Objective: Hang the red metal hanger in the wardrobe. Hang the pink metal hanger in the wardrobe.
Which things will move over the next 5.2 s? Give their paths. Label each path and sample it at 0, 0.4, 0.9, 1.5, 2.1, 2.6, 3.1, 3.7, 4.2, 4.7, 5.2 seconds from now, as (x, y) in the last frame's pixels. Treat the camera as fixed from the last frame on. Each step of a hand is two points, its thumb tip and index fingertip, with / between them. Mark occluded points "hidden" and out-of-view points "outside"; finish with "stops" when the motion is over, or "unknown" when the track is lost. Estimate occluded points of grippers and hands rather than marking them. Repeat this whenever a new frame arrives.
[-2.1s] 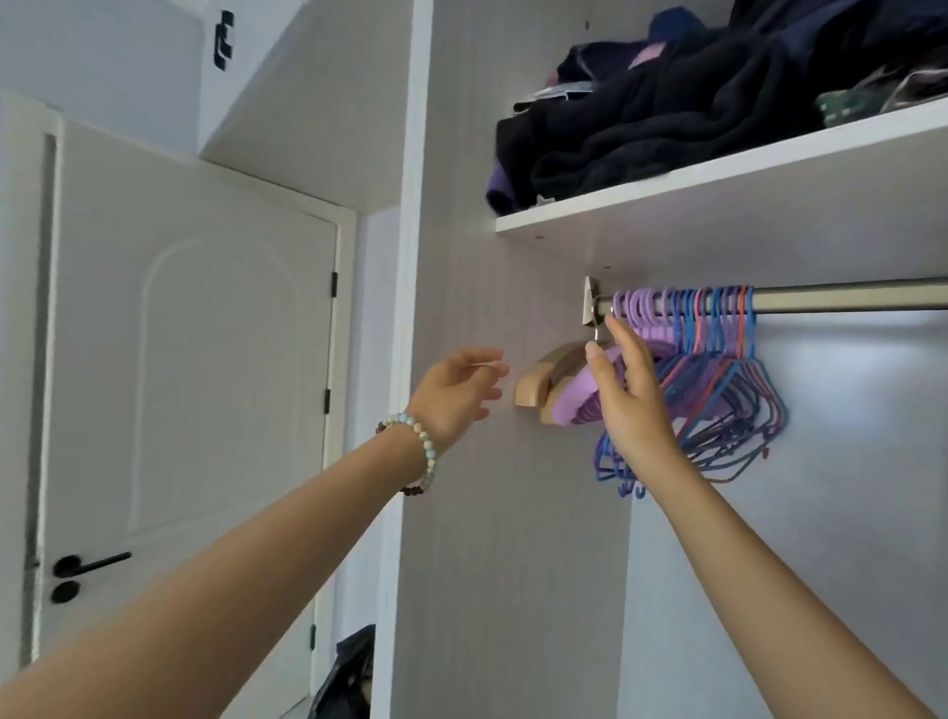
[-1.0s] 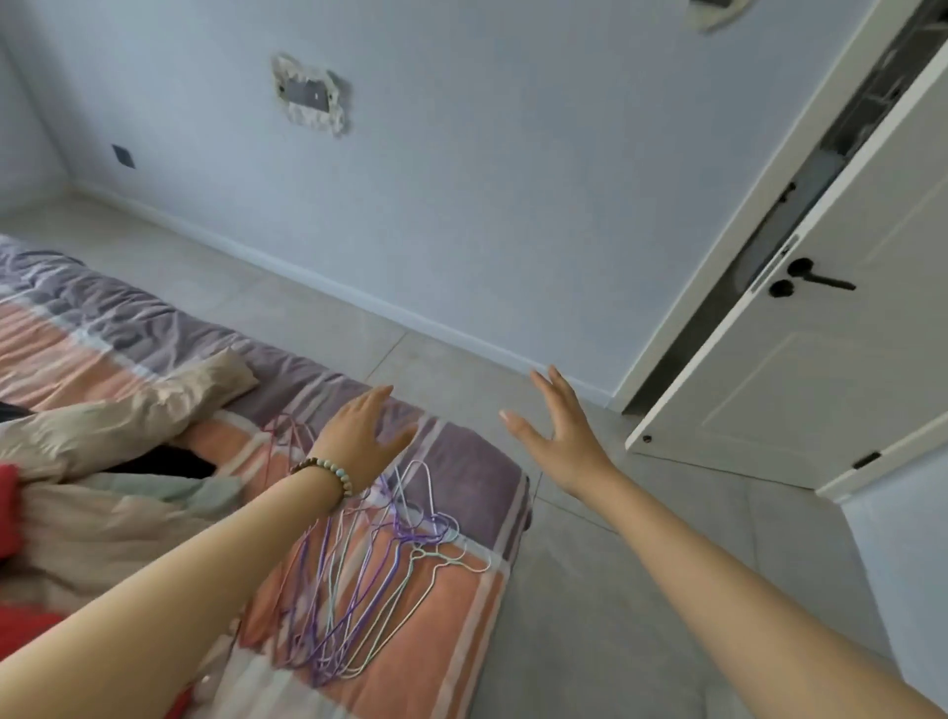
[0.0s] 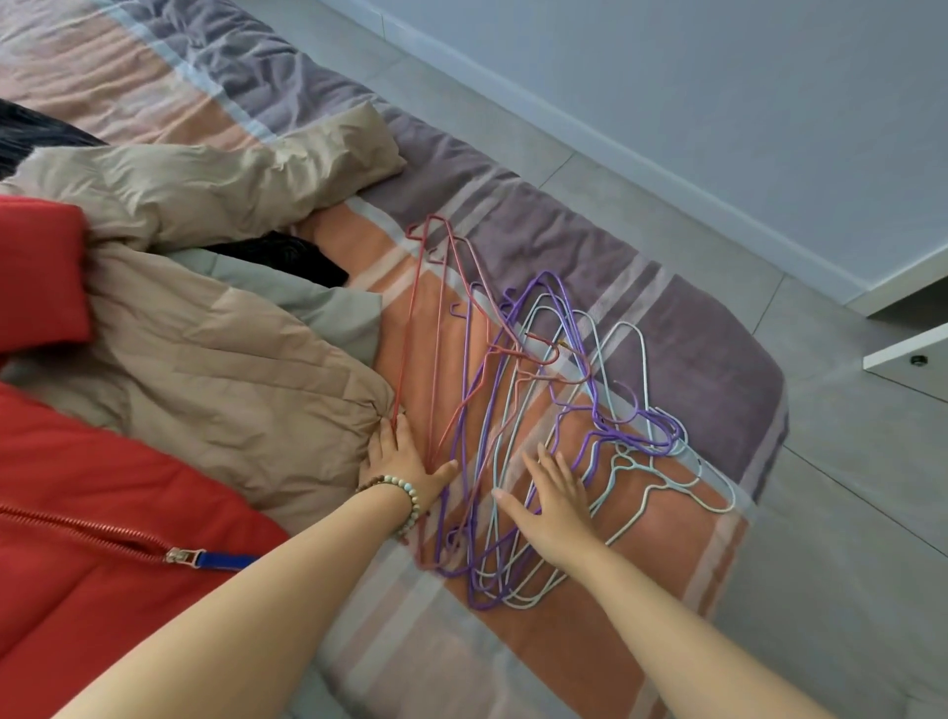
red metal hanger: (441, 378) (436, 375) (438, 353) hidden hidden hidden hidden hidden hidden hidden hidden
left hand: (455, 457)/(398, 407) (434, 465)/(399, 391) (431, 397)/(396, 345) unknown
right hand: (495, 486)/(525, 444) (487, 482)/(513, 446) (521, 446)/(530, 420) unknown

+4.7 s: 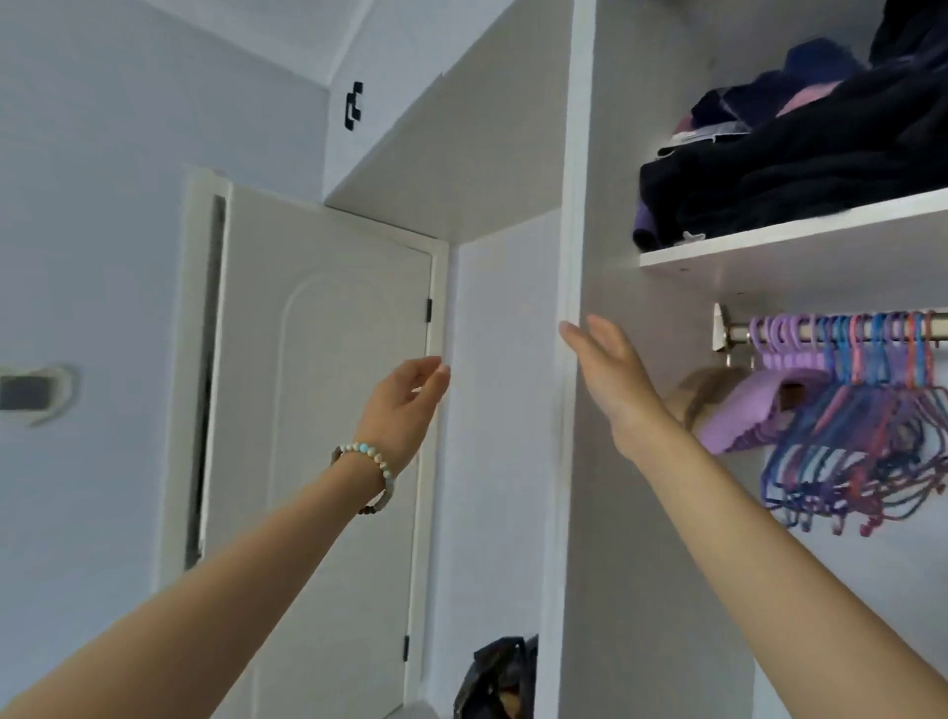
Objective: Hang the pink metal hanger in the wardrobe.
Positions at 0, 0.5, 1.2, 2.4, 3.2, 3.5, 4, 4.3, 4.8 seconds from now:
pink metal hanger: hidden hidden hidden hidden outside (31, 659) (553, 562) (812, 516) outside
left hand: (443, 366)/(443, 356) outside unknown
right hand: (567, 320)/(588, 306) outside outside unknown

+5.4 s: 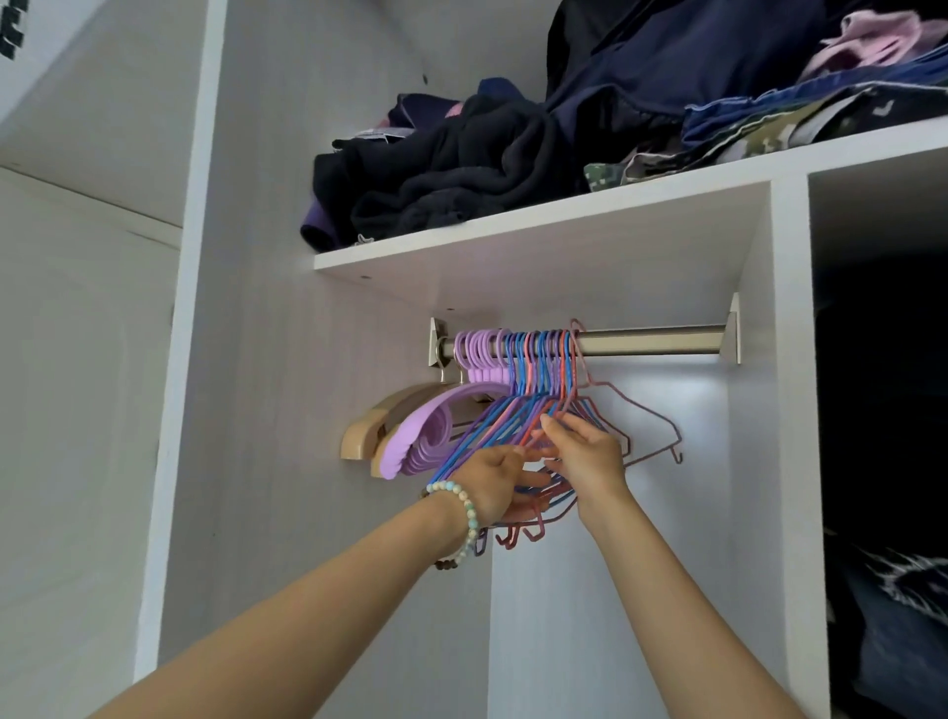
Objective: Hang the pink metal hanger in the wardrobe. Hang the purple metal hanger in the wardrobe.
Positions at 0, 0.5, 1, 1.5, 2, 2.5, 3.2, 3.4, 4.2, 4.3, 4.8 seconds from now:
left hand: (521, 446)/(540, 453) (464, 453)/(482, 460) (70, 414)/(116, 412) unknown
right hand: (548, 415)/(540, 414) (521, 409)/(538, 400) (253, 377)/(279, 355) unknown

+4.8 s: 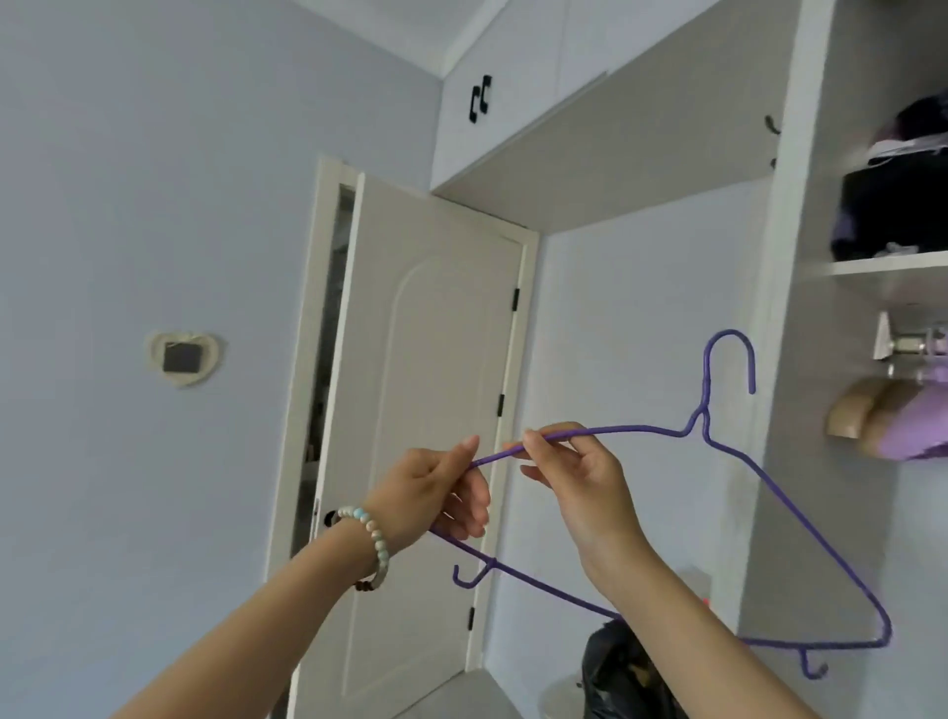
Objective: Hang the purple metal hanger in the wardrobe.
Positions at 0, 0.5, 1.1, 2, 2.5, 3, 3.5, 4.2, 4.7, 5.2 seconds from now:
purple metal hanger: (689, 526) outside outside outside outside stops
left hand: (475, 433)/(484, 505) (856, 423)/(888, 489) outside outside outside (563, 413)/(524, 388) outside unknown
right hand: (527, 431)/(524, 440) (913, 427)/(912, 431) outside outside outside (651, 395)/(661, 357) (118, 644)/(165, 578) outside outside outside

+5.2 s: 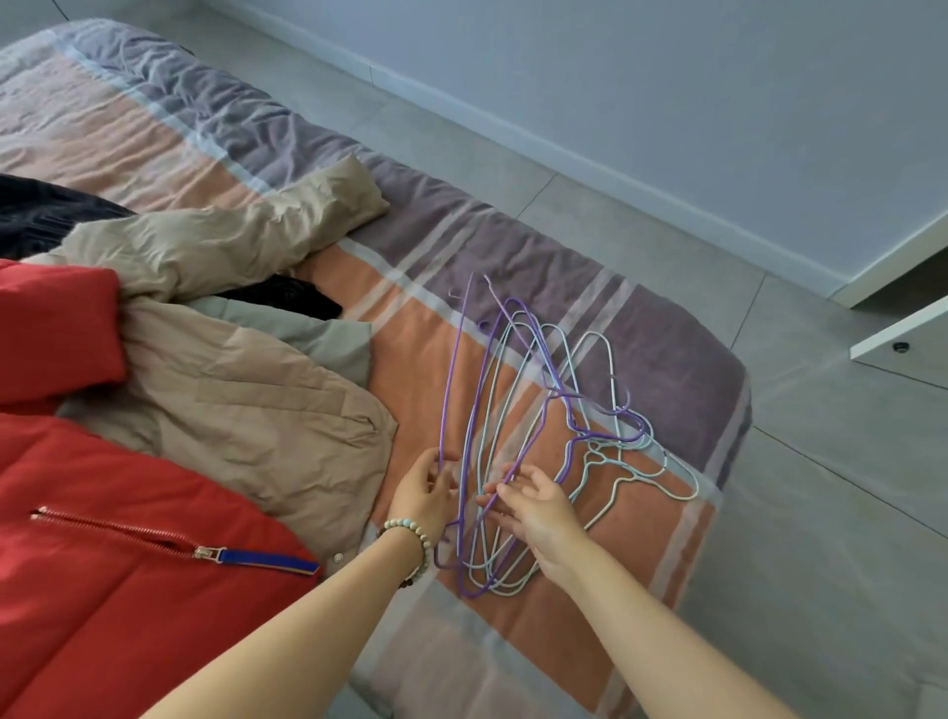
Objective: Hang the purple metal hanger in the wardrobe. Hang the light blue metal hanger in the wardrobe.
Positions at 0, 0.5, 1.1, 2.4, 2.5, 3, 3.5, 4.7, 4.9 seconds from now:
light purple metal hanger: (496, 418) outside hidden hidden hidden hidden hidden hidden hidden
left hand: (448, 462)/(456, 459) outside unknown
right hand: (499, 491)/(496, 473) outside unknown

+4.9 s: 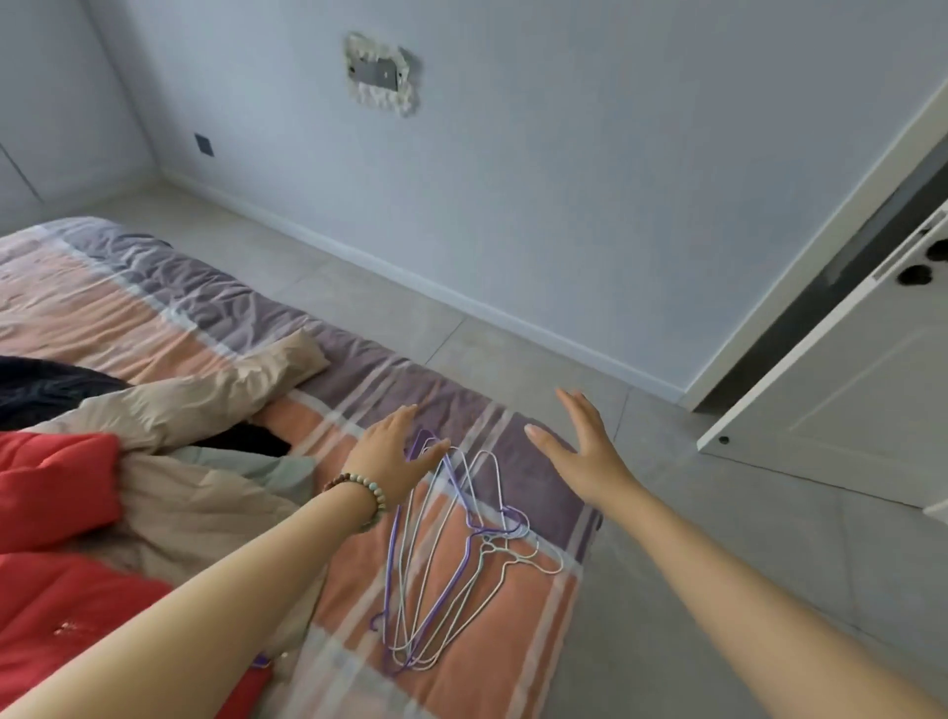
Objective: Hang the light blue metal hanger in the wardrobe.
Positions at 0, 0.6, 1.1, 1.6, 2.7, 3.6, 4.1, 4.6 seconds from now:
purple metal hanger: (430, 546) (430, 546) (432, 544) (432, 526) hidden hidden hidden hidden
left hand: (450, 437)/(415, 399) (401, 570)/(377, 547) (398, 579)/(395, 578) (374, 554)/(376, 548) unknown
right hand: (527, 424)/(554, 381) (454, 565)/(474, 549) (453, 579)/(457, 570) (449, 572)/(450, 577) unknown

